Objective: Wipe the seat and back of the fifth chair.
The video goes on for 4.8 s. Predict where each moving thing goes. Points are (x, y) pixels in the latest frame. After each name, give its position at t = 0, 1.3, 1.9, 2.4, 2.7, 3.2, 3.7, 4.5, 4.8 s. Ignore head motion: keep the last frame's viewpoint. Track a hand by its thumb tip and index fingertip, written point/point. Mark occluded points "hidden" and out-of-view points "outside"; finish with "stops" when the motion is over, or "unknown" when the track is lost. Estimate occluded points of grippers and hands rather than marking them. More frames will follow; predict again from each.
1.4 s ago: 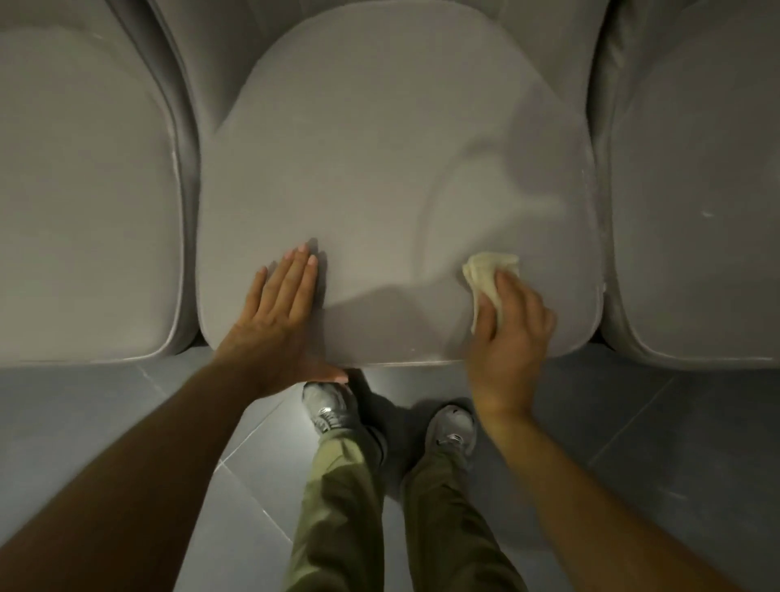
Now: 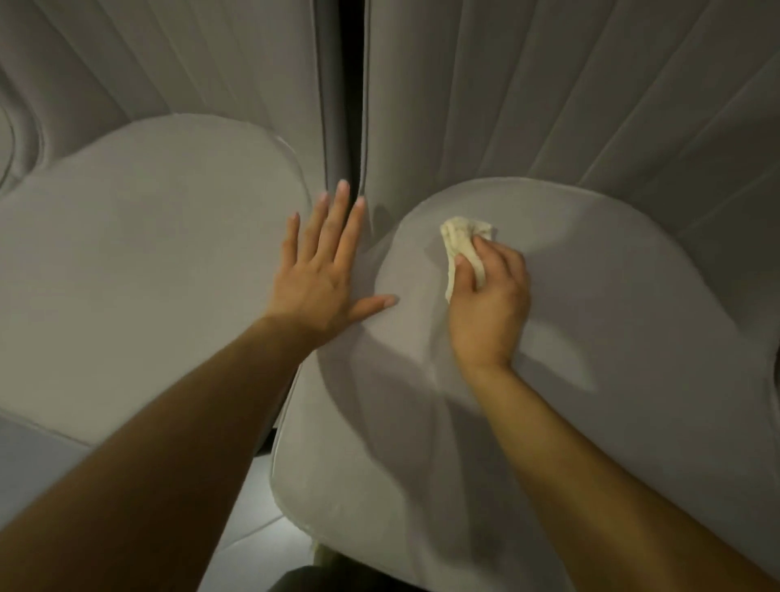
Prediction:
small cream cleaning cloth: (463, 244) (447, 25) outside outside outside outside outside outside hidden
left hand: (403, 293)/(354, 195) (438, 198)/(381, 122) (432, 195)/(380, 118) (494, 22)/outside (492, 24)/outside outside (482, 28)/outside (480, 30)/outside (481, 27)/outside
right hand: (462, 263)/(472, 242) (446, 73)/(462, 20) (449, 16)/outside outside outside outside outside outside unknown

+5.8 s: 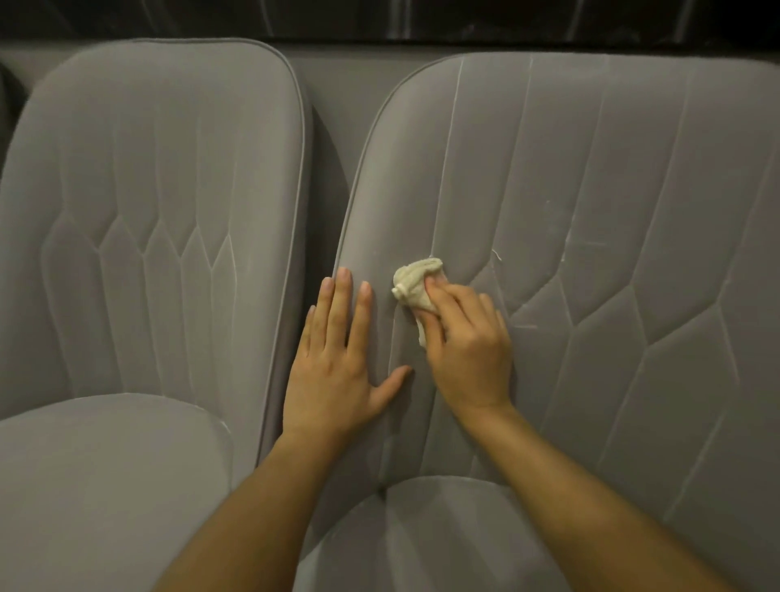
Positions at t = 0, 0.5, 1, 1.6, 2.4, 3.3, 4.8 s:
small cream cleaning cloth: (414, 284) (376, 301) (407, 322) (434, 356) (462, 296) (533, 112) (510, 163)
left hand: (406, 362)/(358, 278) (399, 363)/(345, 285) (404, 366)/(344, 286) (399, 357)/(342, 286) (429, 283)/(405, 214) stops
right hand: (423, 298)/(430, 274) (382, 319)/(385, 290) (410, 345)/(417, 322) (435, 374)/(443, 352) (467, 317)/(471, 288) (529, 133)/(538, 103) (513, 188)/(522, 157)

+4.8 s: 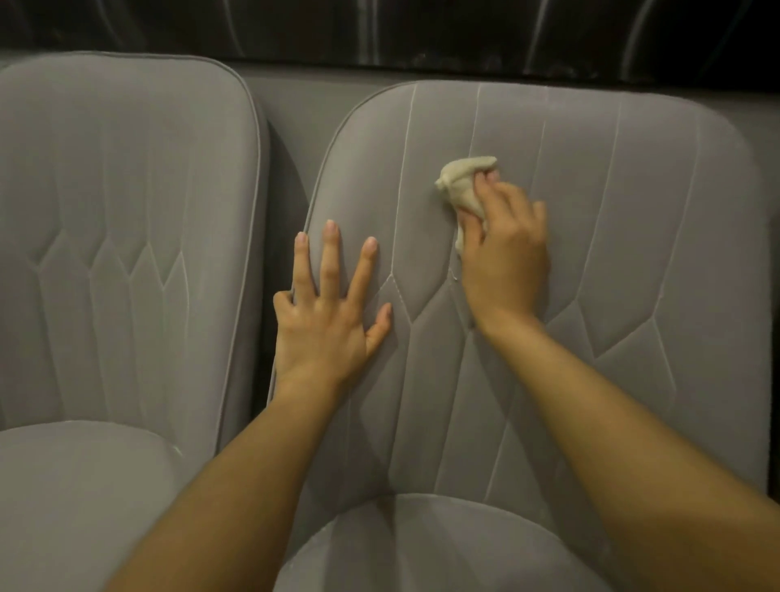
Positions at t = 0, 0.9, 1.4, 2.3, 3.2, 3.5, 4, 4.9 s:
small cream cleaning cloth: (462, 184) (407, 382) (412, 414) (454, 339) (454, 374) (537, 185) (494, 317) (540, 92)
left hand: (381, 298)/(356, 233) (375, 325)/(357, 261) (376, 325)/(357, 261) (377, 327)/(358, 261) (373, 324)/(354, 262) (370, 325)/(351, 266) (419, 285)/(397, 218) (423, 278)/(399, 209)
right hand: (466, 208)/(473, 179) (406, 397)/(414, 379) (408, 430)/(422, 401) (435, 346)/(467, 330) (449, 382)/(471, 352) (535, 183)/(553, 168) (494, 319)/(511, 296) (547, 61)/(566, 59)

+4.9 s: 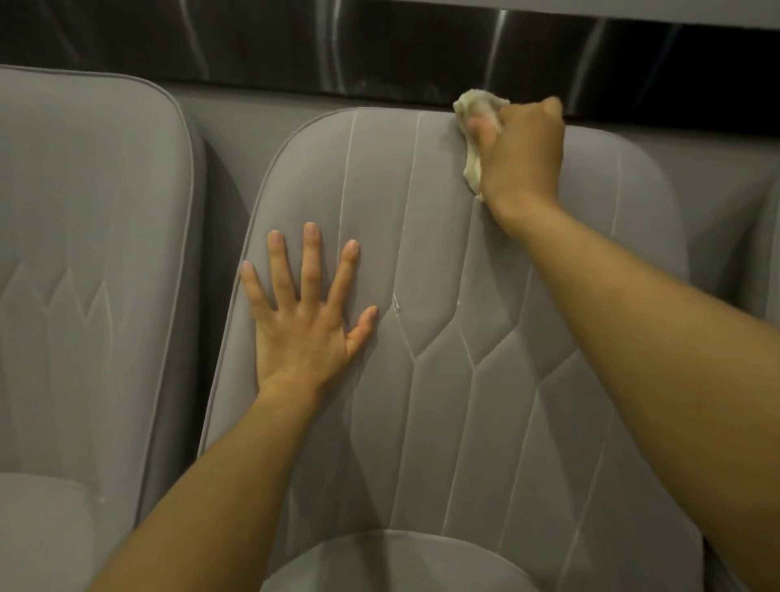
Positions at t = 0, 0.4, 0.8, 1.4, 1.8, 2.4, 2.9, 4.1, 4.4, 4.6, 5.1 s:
small cream cleaning cloth: (477, 122) (434, 280) (423, 391) (395, 459) (405, 421) (457, 372) (488, 287) (551, 200) (490, 341) (560, 246) (567, 199)
left hand: (368, 304)/(341, 235) (370, 307)/(345, 236) (373, 320)/(347, 253) (370, 339)/(348, 273) (374, 339)/(353, 272) (374, 339)/(355, 272) (372, 341)/(352, 271) (420, 287)/(392, 224) (438, 282)/(403, 214) (477, 259)/(444, 198) (476, 277)/(446, 212)
right hand: (480, 93)/(500, 92) (433, 284)/(451, 255) (423, 402)/(441, 377) (394, 467)/(412, 435) (403, 434)/(420, 407) (454, 387)/(474, 360) (487, 304)/(510, 270) (553, 207)/(571, 184) (492, 366)/(496, 337) (569, 257)/(578, 231) (570, 212)/(576, 187)

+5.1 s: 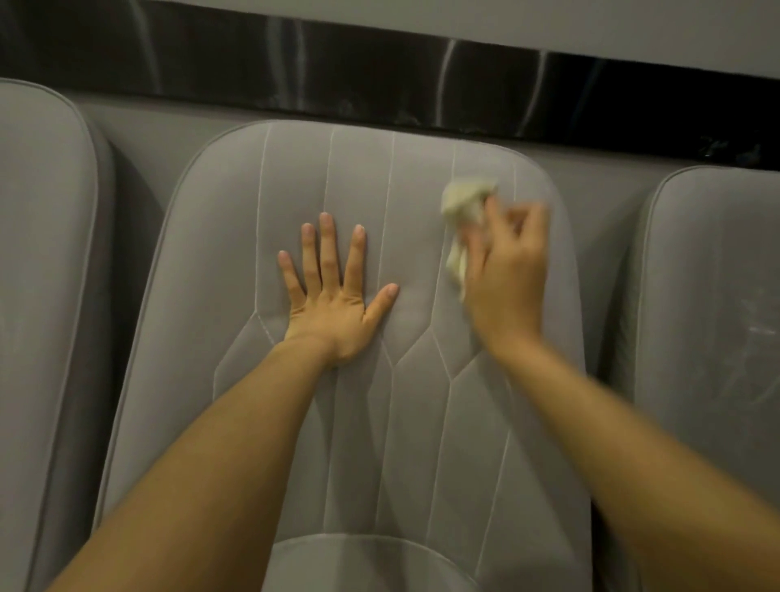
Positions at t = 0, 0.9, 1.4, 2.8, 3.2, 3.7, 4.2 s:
small cream cleaning cloth: (466, 210) (513, 203) (524, 195) (430, 379) (472, 308) (459, 427) (489, 431)
left hand: (394, 284)/(358, 222) (399, 312)/(357, 240) (442, 321)/(382, 242) (409, 433)/(375, 301) (382, 494)/(370, 343) (378, 507)/(372, 351) (392, 474)/(365, 350)
right hand: (466, 222)/(476, 199) (517, 207)/(527, 196) (523, 202)/(537, 183) (439, 404)/(448, 373) (477, 326)/(501, 295) (461, 444)/(468, 406) (494, 446)/(508, 406)

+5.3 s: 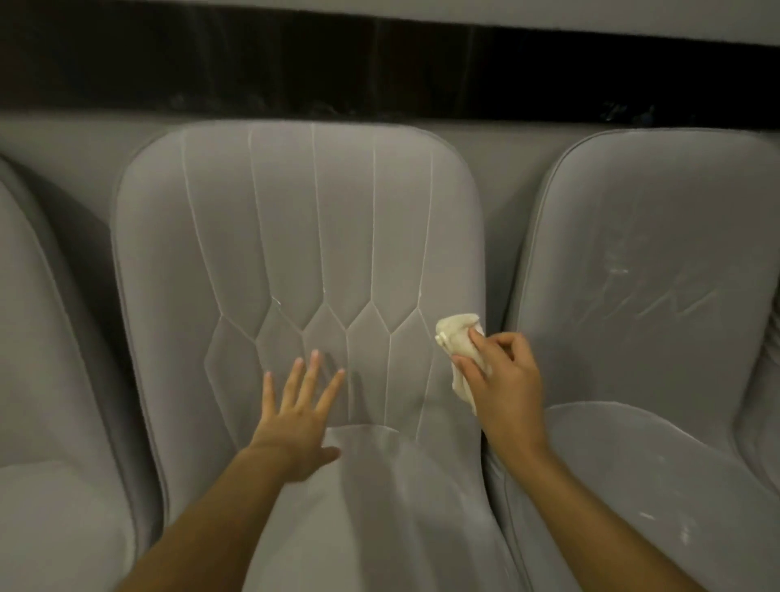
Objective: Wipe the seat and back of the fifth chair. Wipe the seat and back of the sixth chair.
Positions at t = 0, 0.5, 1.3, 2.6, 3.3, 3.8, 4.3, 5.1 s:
small cream cleaning cloth: (461, 344) (647, 479) outside (676, 556) (671, 482) (652, 472) (642, 422) (628, 423)
left hand: (346, 445)/(335, 363) (593, 431)/(640, 346) outside (600, 524)/(555, 451) (591, 517)/(533, 475) (592, 521)/(532, 467) stops
right hand: (459, 353)/(469, 336) (611, 424)/(601, 423) outside outside/(687, 552) (682, 496)/(663, 476) (660, 485)/(638, 460) (652, 434)/(649, 417) (641, 433)/(630, 417)

